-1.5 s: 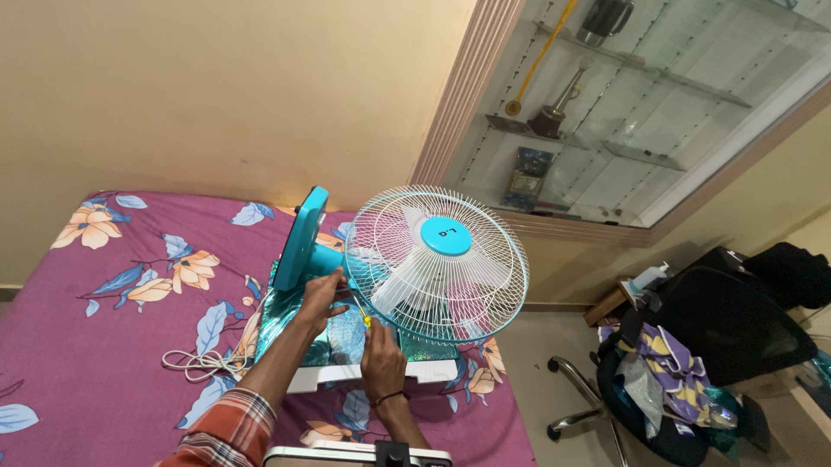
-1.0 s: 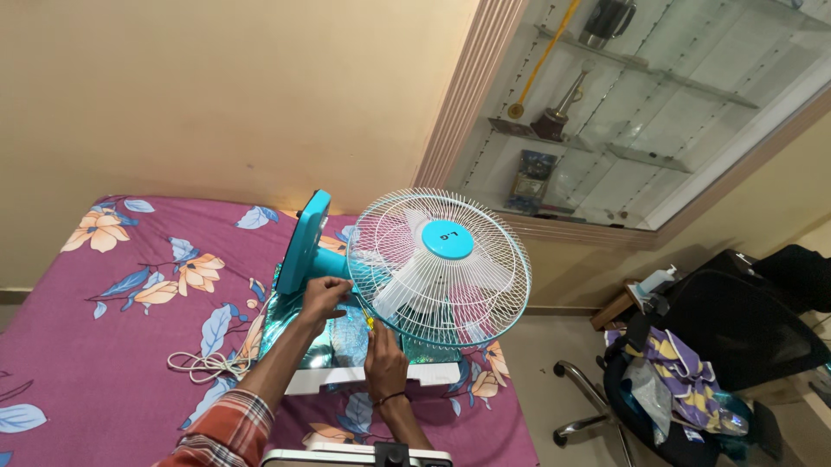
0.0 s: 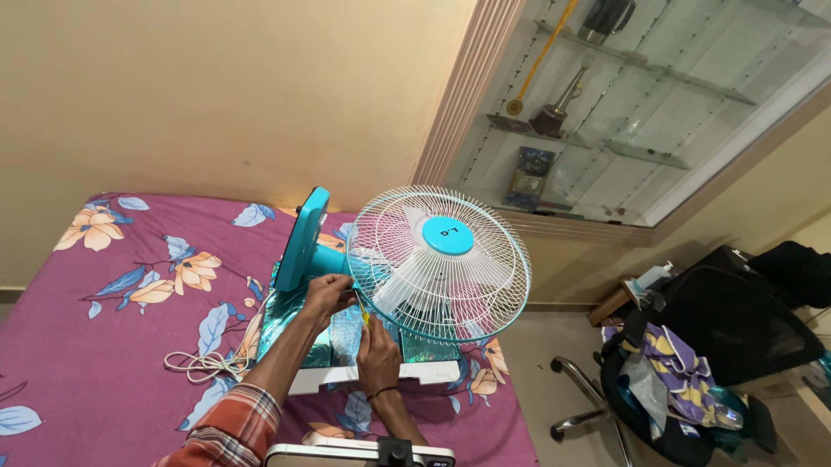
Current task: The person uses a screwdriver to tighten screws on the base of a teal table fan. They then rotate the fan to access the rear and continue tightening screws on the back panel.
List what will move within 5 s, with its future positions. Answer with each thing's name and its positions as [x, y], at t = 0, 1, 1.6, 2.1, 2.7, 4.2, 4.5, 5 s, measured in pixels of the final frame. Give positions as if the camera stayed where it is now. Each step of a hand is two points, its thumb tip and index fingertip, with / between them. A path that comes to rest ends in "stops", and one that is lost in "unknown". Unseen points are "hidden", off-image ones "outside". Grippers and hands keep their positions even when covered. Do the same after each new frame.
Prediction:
yellow screwdriver: [365, 315] [363, 314] [365, 316] [363, 316] [373, 334] [459, 406] [457, 406] [465, 409]
left hand: [351, 278]/[351, 282] [349, 278]/[350, 281] [351, 277]/[351, 282] [351, 278]/[352, 283] [350, 281]/[349, 285] [368, 289]/[347, 301] [369, 287]/[350, 296] [366, 290]/[355, 298]
right hand: [366, 326]/[370, 314] [366, 317]/[367, 328] [365, 325]/[369, 324] [369, 319]/[360, 332] [381, 338]/[368, 350] [446, 408]/[453, 414] [440, 408]/[451, 406] [446, 414]/[451, 416]

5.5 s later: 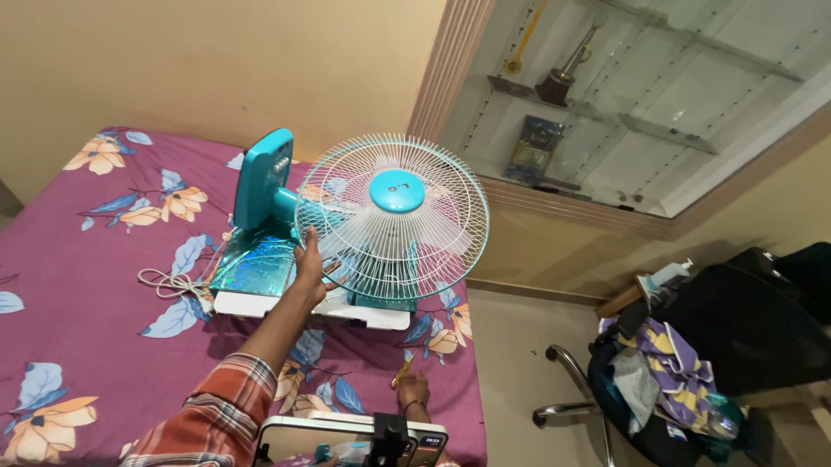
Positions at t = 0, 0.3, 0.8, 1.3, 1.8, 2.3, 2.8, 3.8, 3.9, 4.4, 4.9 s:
left hand: [312, 228]/[307, 239] [311, 229]/[309, 239] [321, 235]/[320, 245] [320, 252]/[314, 254] [261, 202]/[228, 174] [268, 207]/[259, 176] [253, 234]/[228, 199] [252, 244]/[205, 212] [282, 257]/[267, 225] [257, 198]/[204, 188] [254, 202]/[223, 164]
right hand: [400, 366]/[400, 369] [435, 315]/[435, 321] [397, 272]/[428, 296] [373, 274]/[397, 298] [392, 283]/[399, 289] [406, 293]/[404, 298] [419, 284]/[421, 284] [416, 257]/[415, 253] [419, 260]/[417, 257] [428, 275]/[433, 267] [418, 276]/[425, 273]

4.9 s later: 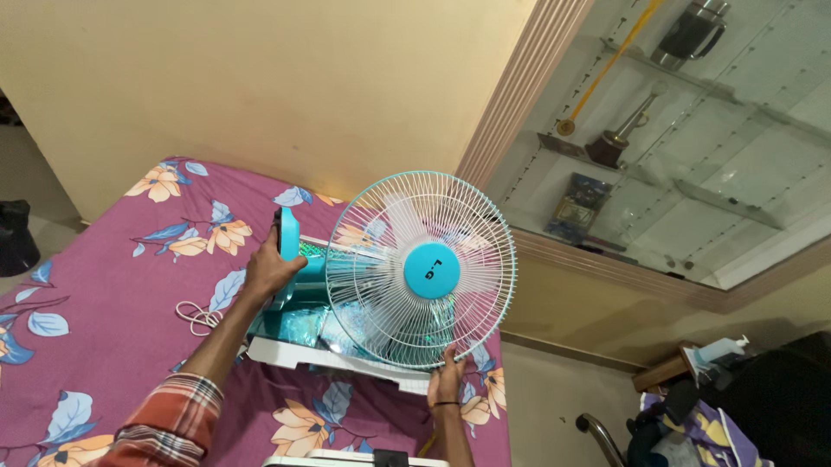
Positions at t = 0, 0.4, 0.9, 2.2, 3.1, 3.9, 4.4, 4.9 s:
teal table fan: [392, 270] [392, 264] [391, 258] [390, 258] [386, 264] [364, 267] stops
left hand: [303, 260]/[278, 221] [304, 262]/[273, 220] [303, 257]/[271, 213] [327, 270]/[323, 230] [334, 275]/[330, 264] [305, 263]/[303, 267] [297, 285]/[295, 280] [275, 279]/[271, 259]
right hand: [453, 342]/[461, 337] [457, 332]/[457, 331] [462, 327]/[468, 322] [392, 288]/[446, 269] [408, 292]/[450, 282] [464, 309]/[470, 328] [470, 299]/[472, 314] [467, 302]/[476, 315]

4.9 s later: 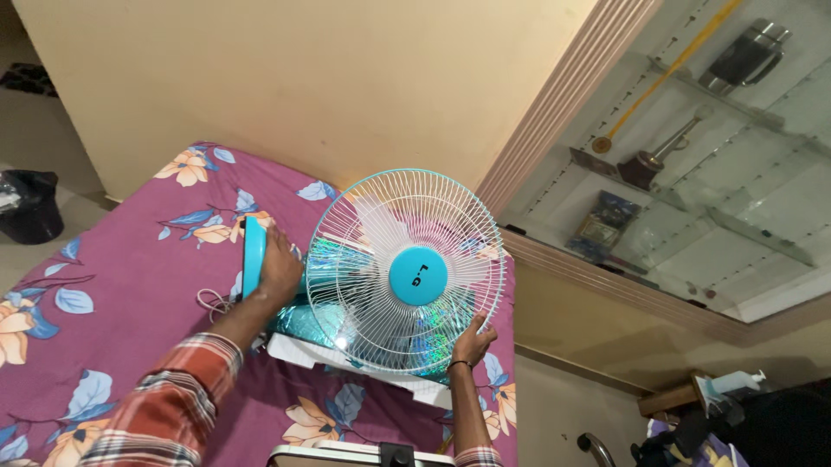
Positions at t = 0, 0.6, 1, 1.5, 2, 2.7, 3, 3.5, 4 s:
teal table fan: [377, 270] [372, 275] [353, 258] [367, 264] [359, 258] [368, 252] [356, 247] [366, 255] [377, 255]
left hand: [295, 271]/[292, 250] [282, 218]/[286, 223] [241, 237]/[247, 259] [245, 280]/[250, 284] [244, 252]/[263, 252] [261, 282]/[276, 272] [259, 253]/[269, 250] [315, 243]/[317, 244] [316, 243]/[320, 241]
right hand: [483, 312]/[490, 326] [427, 306]/[466, 307] [281, 294]/[310, 272] [255, 286]/[282, 258] [268, 295]/[298, 262] [317, 311]/[344, 277] [318, 314]/[345, 281] [334, 319]/[353, 298] [434, 306]/[411, 308]

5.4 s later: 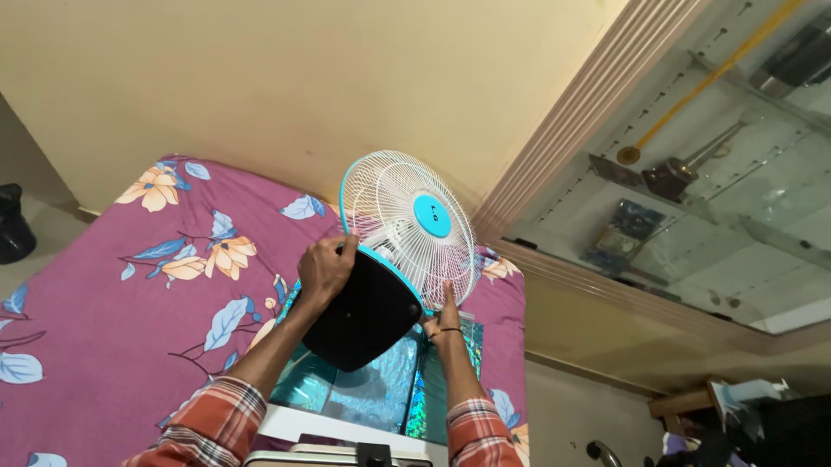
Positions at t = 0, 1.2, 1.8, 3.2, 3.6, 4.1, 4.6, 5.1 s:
yellow screwdriver: outside outside outside outside outside [476, 441] [327, 359] [301, 328]
left hand: [355, 234]/[351, 241] [316, 260]/[321, 237] [293, 306]/[290, 282] [299, 290]/[283, 287] [299, 289]/[278, 282] [308, 301]/[297, 280] [326, 311]/[310, 270] [325, 313]/[319, 271]
right hand: [450, 278]/[431, 287] [366, 331]/[392, 317] [370, 332]/[392, 325] outside outside [466, 447]/[480, 434] [323, 374]/[330, 351] [298, 347]/[305, 327]

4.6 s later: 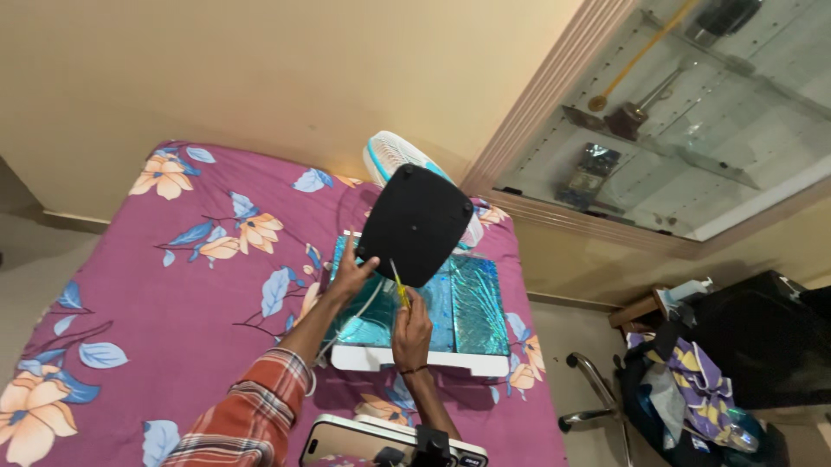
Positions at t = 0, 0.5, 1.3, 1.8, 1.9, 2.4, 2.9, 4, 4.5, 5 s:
yellow screwdriver: [401, 293] [374, 273] [371, 266] [371, 267] [372, 267] [369, 270] [371, 280] [378, 272] stops
left hand: [377, 260]/[352, 229] [381, 261]/[367, 226] [377, 262]/[363, 227] [379, 264]/[363, 229] [379, 265]/[363, 229] [381, 265]/[367, 231] [383, 266]/[367, 235] stops
right hand: [405, 304]/[406, 286] [379, 287]/[381, 270] [387, 285]/[376, 261] [388, 290]/[377, 267] [387, 289]/[378, 267] [376, 278]/[378, 273] [371, 280]/[372, 288] [395, 292]/[385, 271] stops

